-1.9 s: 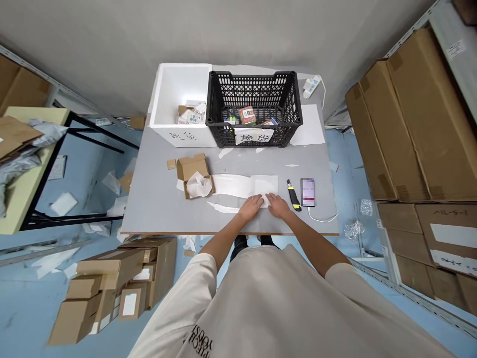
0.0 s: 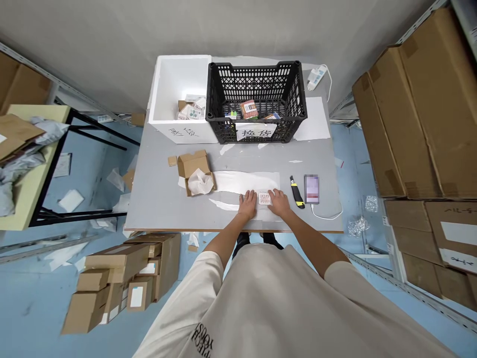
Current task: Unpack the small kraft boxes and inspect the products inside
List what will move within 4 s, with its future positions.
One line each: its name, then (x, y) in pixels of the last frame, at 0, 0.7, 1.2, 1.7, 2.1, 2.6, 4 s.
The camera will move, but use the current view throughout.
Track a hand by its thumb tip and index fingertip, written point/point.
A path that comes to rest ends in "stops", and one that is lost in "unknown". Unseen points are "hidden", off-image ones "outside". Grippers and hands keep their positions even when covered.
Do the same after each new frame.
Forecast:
small white and pink product pack: (264, 198) (271, 193) (270, 191) (265, 192) (263, 191) (260, 190) (264, 185)
left hand: (254, 210)/(258, 193) (265, 203)/(269, 183) (268, 202)/(270, 181) (265, 203)/(267, 180) (265, 203)/(263, 182) (260, 202)/(259, 182) (264, 197)/(260, 177)
right hand: (269, 205)/(269, 192) (276, 200)/(275, 183) (276, 200)/(273, 178) (274, 196)/(268, 188) (267, 204)/(264, 181) (268, 193)/(264, 179) (273, 193)/(268, 174)

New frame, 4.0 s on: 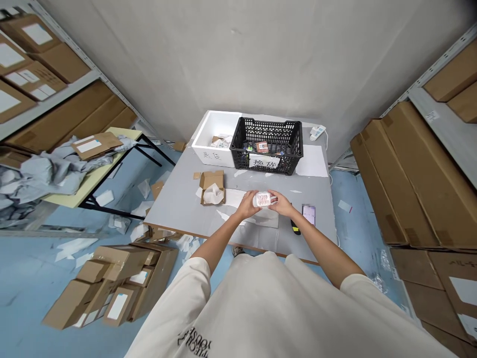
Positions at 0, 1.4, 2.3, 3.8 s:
small white and pink product pack: (262, 199) (210, 153) hidden hidden
left hand: (261, 209)/(260, 192) (207, 159)/(207, 149) (214, 166)/(217, 159) (258, 214)/(263, 206)
right hand: (269, 207)/(267, 191) (214, 159)/(216, 151) (222, 163)/(221, 159) (270, 216)/(268, 207)

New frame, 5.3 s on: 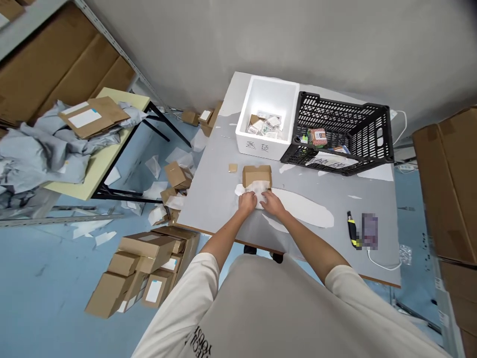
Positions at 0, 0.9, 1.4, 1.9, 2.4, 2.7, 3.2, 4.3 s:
white wrapping sheet: (259, 191) (258, 194) (257, 194) (258, 195) (257, 197) (259, 208) hidden hidden
opened kraft box with paper filling: (257, 181) (257, 181) (257, 180) (258, 181) (259, 188) (260, 199) (259, 206) (147, 214)
left hand: (255, 196)/(256, 197) (256, 201)/(259, 194) (247, 192)/(245, 185) (249, 192)/(242, 178) (241, 185)/(244, 181) (242, 190)/(247, 195) (251, 209)/(242, 200) (130, 237)/(122, 232)
right hand: (261, 201)/(261, 195) (265, 197)/(262, 189) (269, 194)/(266, 190) (268, 189)/(272, 179) (279, 182)/(273, 181) (279, 186)/(269, 191) (272, 204)/(271, 201) (144, 220)/(153, 207)

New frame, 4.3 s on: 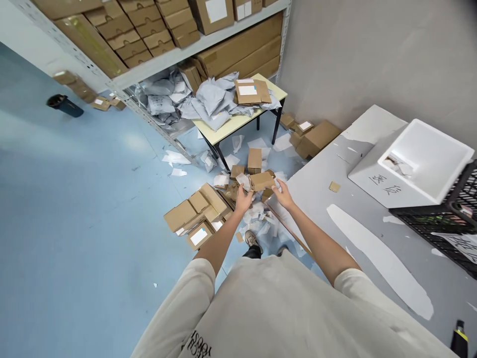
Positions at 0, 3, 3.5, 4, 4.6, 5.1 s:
small closed kraft box: hidden (280, 189) (308, 208) (310, 213) stops
right hand: (273, 187)/(276, 180) (285, 203)/(287, 198) (314, 223)/(316, 217) (239, 206)/(238, 201) (190, 215)/(191, 210) (195, 211)/(195, 205)

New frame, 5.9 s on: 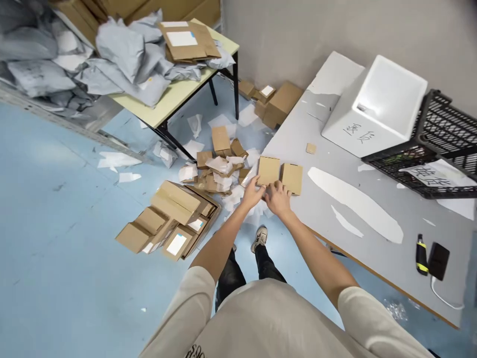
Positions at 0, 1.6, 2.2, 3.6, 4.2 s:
small closed kraft box: (269, 171) (280, 164) stops
small kraft box with white label: (133, 237) (132, 237) (182, 183) (313, 179) (330, 194)
left hand: (264, 187)/(262, 175) (134, 246)/(130, 245) (178, 207)/(174, 196) (309, 185)/(314, 178) (324, 193)/(330, 183)
right hand: (267, 194)/(270, 185) (135, 243)/(135, 234) (187, 206)/(186, 192) (322, 188)/(331, 179) (350, 201)/(350, 195)

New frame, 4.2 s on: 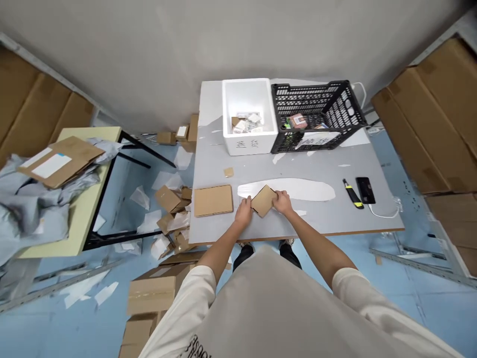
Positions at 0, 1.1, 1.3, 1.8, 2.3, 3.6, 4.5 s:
small kraft box with white label: (263, 201) (350, 190) (351, 189) (350, 183) (345, 188) (339, 194) (341, 195)
left hand: (251, 210)/(252, 198) (346, 193)/(342, 181) (346, 191)/(341, 180) (344, 188)/(340, 176) (336, 189)/(332, 183) (329, 197)/(323, 187) (330, 200)/(330, 191)
right hand: (275, 200)/(275, 193) (359, 194)/(359, 193) (359, 193)/(359, 192) (364, 186)/(358, 188) (360, 187)/(356, 188) (353, 196)/(350, 188) (355, 195)/(350, 192)

